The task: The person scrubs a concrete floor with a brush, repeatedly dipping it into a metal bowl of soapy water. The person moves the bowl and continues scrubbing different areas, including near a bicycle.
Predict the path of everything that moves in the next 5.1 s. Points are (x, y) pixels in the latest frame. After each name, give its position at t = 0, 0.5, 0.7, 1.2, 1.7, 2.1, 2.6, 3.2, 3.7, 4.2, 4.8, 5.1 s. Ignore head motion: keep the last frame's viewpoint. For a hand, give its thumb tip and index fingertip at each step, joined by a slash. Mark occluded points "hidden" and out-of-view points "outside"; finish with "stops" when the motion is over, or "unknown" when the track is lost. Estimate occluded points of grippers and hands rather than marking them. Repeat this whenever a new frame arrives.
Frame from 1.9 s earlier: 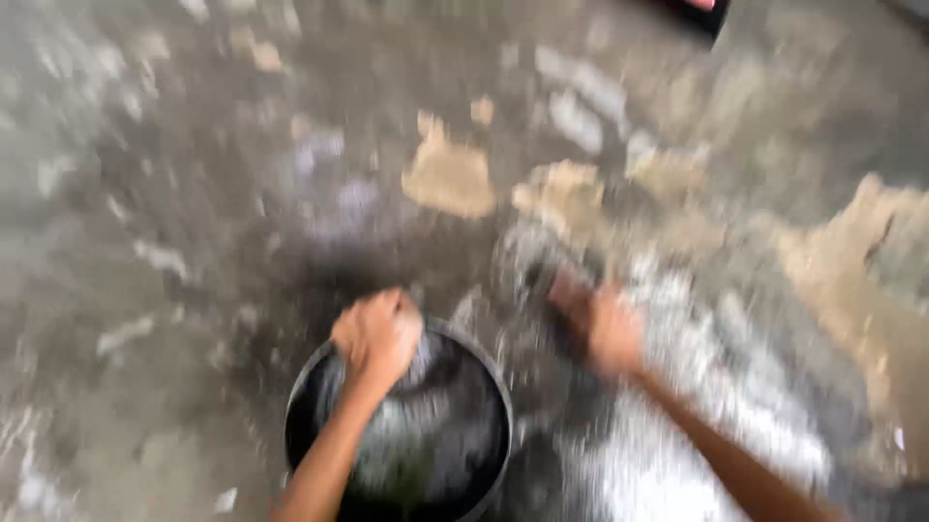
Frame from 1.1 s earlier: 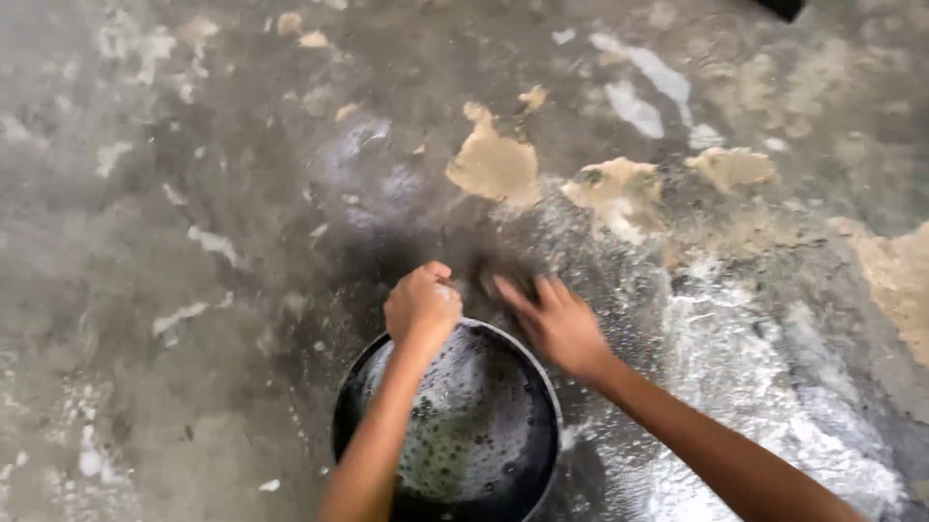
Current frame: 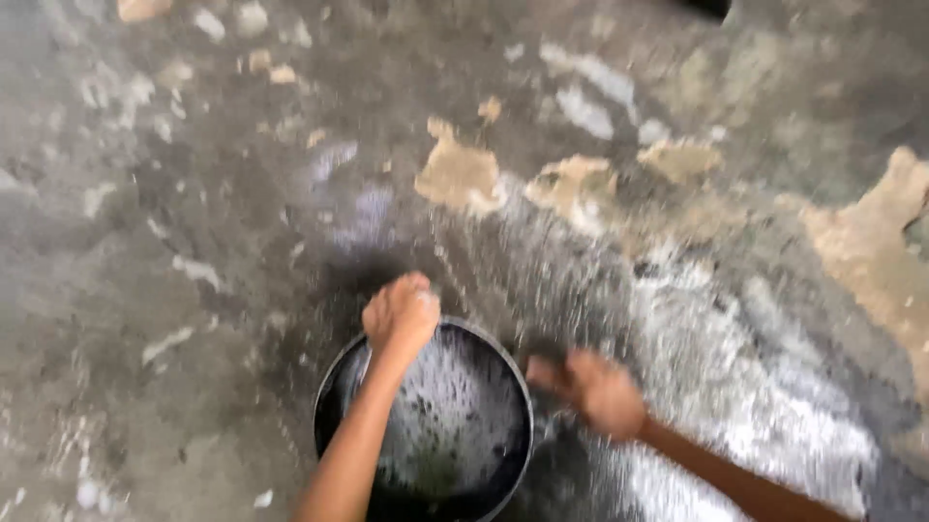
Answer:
wooden scrub brush: (563, 380) (498, 316) (510, 242) (522, 258) (584, 303) (578, 404) (579, 477) (593, 337) (635, 311) (580, 316) (499, 263) (522, 333)
left hand: (425, 297)/(428, 295) (419, 291)/(424, 289) (431, 286)/(430, 288) (430, 288)/(428, 291) (435, 288)/(426, 290) (476, 320)/(455, 289) (498, 347)/(438, 316) (494, 342)/(440, 317) (494, 345)/(444, 312) (488, 346)/(441, 315) (505, 353)/(451, 320) (502, 345)/(450, 322)
right hand: (551, 282)/(537, 261) (501, 331)/(473, 314) (510, 269)/(488, 250) (524, 276)/(504, 255) (581, 315)/(560, 295) (582, 410)/(553, 405) (585, 496)/(551, 483) (596, 345)/(578, 325) (634, 327)/(628, 304) (598, 321)/(584, 294) (495, 261)/(484, 241) (524, 344)/(508, 330)

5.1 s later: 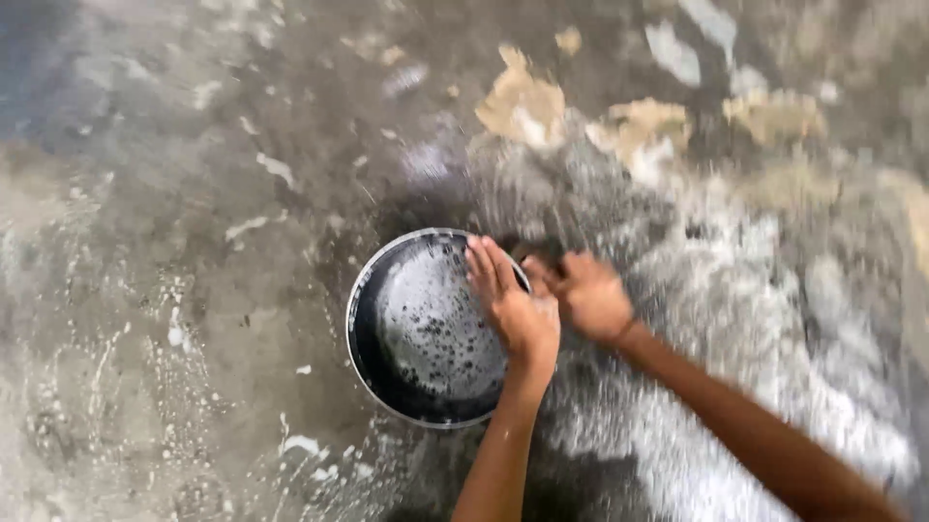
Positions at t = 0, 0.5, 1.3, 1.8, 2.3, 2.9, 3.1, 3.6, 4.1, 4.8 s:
wooden scrub brush: (553, 276) (493, 221) (637, 292) (684, 297) (651, 270) (619, 354) (557, 452) (590, 390) (535, 210) (481, 149)
left hand: (528, 275)/(482, 240) (538, 292)/(492, 247) (521, 283)/(482, 245) (523, 284)/(483, 245) (522, 280)/(486, 245) (522, 278)/(484, 245) (518, 271)/(488, 236) (521, 279)/(487, 238) (524, 287)/(490, 243) (523, 278)/(483, 241)
right hand: (553, 286)/(540, 271) (490, 242)/(476, 216) (646, 283)/(664, 262) (685, 292)/(688, 273) (647, 275)/(644, 245) (624, 365)/(615, 341) (544, 468)/(557, 458) (564, 408)/(579, 417) (540, 210)/(534, 187) (485, 147)/(489, 138)

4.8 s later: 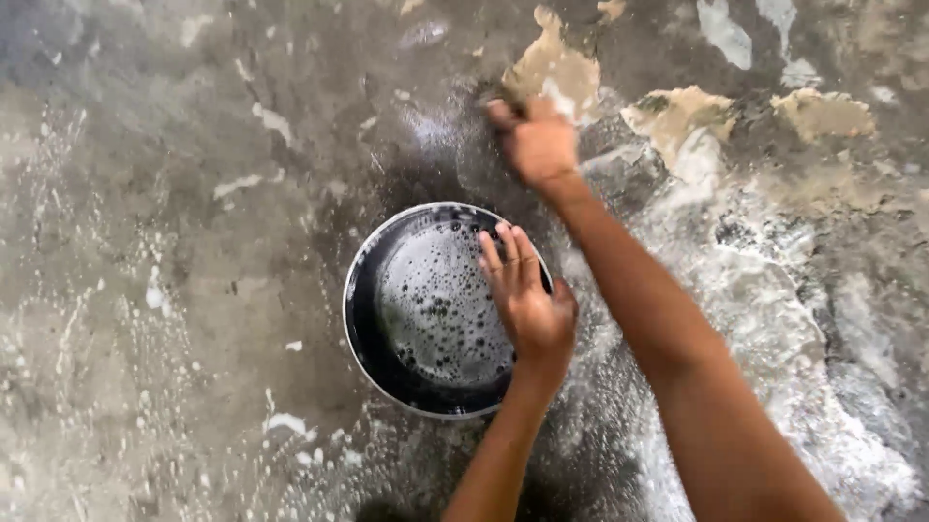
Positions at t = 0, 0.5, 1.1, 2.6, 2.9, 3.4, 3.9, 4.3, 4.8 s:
round black metal bowl: (449, 310) (445, 315) (443, 317) (450, 320) (449, 310) (443, 317) (451, 334) (442, 320) (442, 319)
wooden scrub brush: (508, 126) (500, 167) (597, 293) (699, 221) (562, 290) (581, 312) (621, 323) (696, 254) (753, 248)
left hand: (552, 274)/(512, 229) (551, 291)/(516, 236) (549, 285)/(512, 236) (537, 334)/(523, 341) (548, 343)/(531, 349) (553, 343)/(532, 359) (558, 342)/(539, 362) (554, 339)/(530, 355) (551, 339)/(526, 361)
right hand: (513, 124)/(517, 114) (512, 171)/(509, 159) (596, 294)/(591, 277) (676, 234)/(674, 206) (567, 291)/(568, 270) (591, 321)/(584, 294) (626, 335)/(622, 306) (707, 256)/(708, 254) (741, 258)/(756, 235)

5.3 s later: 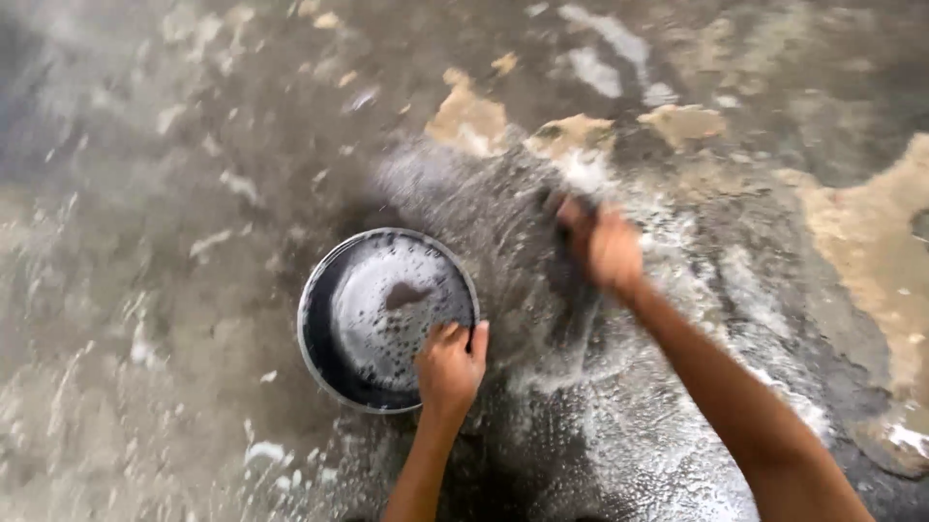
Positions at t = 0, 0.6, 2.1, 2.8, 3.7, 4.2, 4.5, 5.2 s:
wooden scrub brush: (578, 231) (501, 179) (635, 288) (652, 253) (524, 332) (553, 319) (558, 207) (436, 284)
left hand: (481, 324)/(467, 360) (486, 328)/(477, 354) (490, 323)/(475, 355) (489, 325)/(476, 359) (489, 323)/(475, 357) (489, 316)/(476, 352) (475, 329)/(466, 360) (326, 341)/(293, 309)
right hand: (559, 261)/(573, 258) (482, 177)/(509, 185) (600, 315)/(593, 296) (634, 258)/(634, 231) (523, 343)/(504, 323) (557, 340)/(553, 316) (552, 221)/(544, 190) (455, 316)/(446, 303)

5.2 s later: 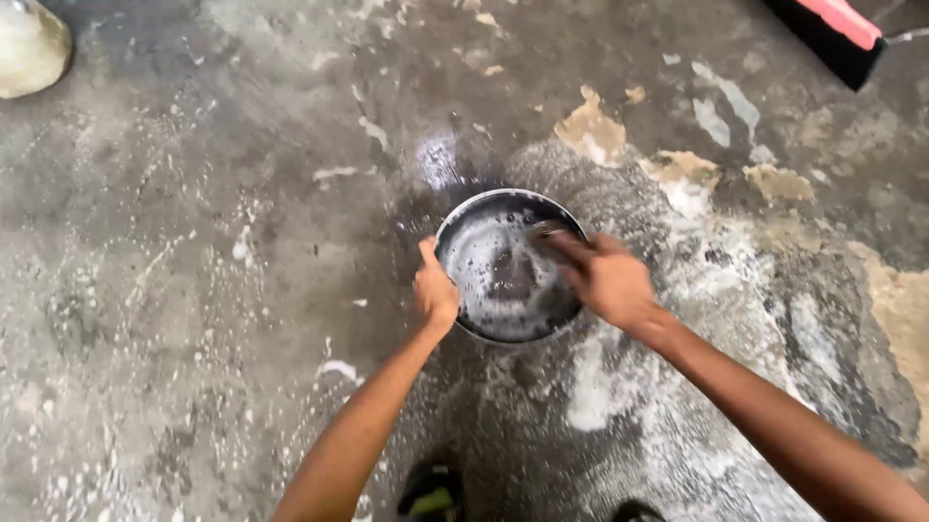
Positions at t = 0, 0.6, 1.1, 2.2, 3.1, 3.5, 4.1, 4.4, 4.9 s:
round black metal bowl: (511, 267) (439, 221) (428, 208) (415, 199) (417, 199) (415, 205) (415, 202) (422, 214) (410, 217)
wooden scrub brush: (566, 252) (524, 332) (525, 297) (528, 227) (521, 327) (507, 302) (528, 293) (585, 179) (670, 235)
left hand: (450, 281)/(432, 245) (371, 226)/(362, 198) (358, 215)/(349, 189) (472, 231)/(460, 223) (479, 234)/(476, 231) (478, 242)/(475, 240) (485, 243)/(476, 242) (488, 255)/(483, 243) (481, 256)/(478, 256)
right hand: (576, 283)/(572, 270) (522, 334)/(522, 336) (525, 301)/(513, 300) (521, 244)/(513, 223) (515, 322)/(511, 306) (506, 287)/(506, 271) (527, 284)/(521, 267) (577, 190)/(589, 186) (659, 236)/(679, 240)

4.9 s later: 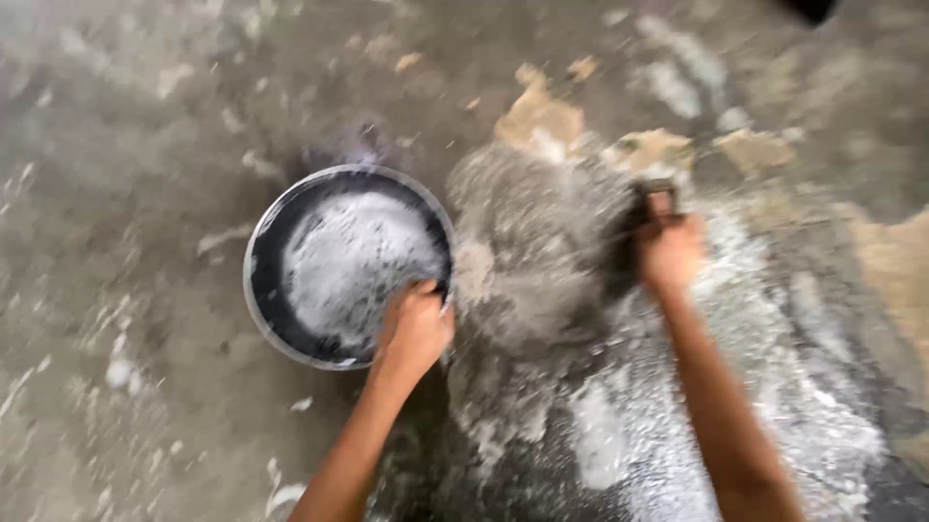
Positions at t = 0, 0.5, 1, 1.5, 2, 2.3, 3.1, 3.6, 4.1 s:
round black metal bowl: (348, 267) (362, 261) (344, 251) (394, 274) (602, 333) (664, 334) (690, 331) (712, 327) (631, 327)
wooden scrub brush: (658, 220) (721, 280) (680, 280) (521, 307) (709, 374) (739, 384) outside (803, 232) (771, 239)
left hand: (451, 300)/(448, 299) (417, 281)/(421, 280) (304, 296)/(269, 305) (327, 319)/(326, 310) (508, 302)/(507, 293) (580, 292)/(577, 287) (617, 275)/(651, 214) (741, 252)/(723, 206) (700, 244)/(693, 218)
right hand: (646, 224)/(668, 224) (710, 292)/(717, 262) (667, 293)/(699, 259) (532, 303)/(533, 278) (694, 393)/(707, 381) (722, 406)/(744, 398) outside (802, 252)/(820, 221) (771, 261)/(777, 229)

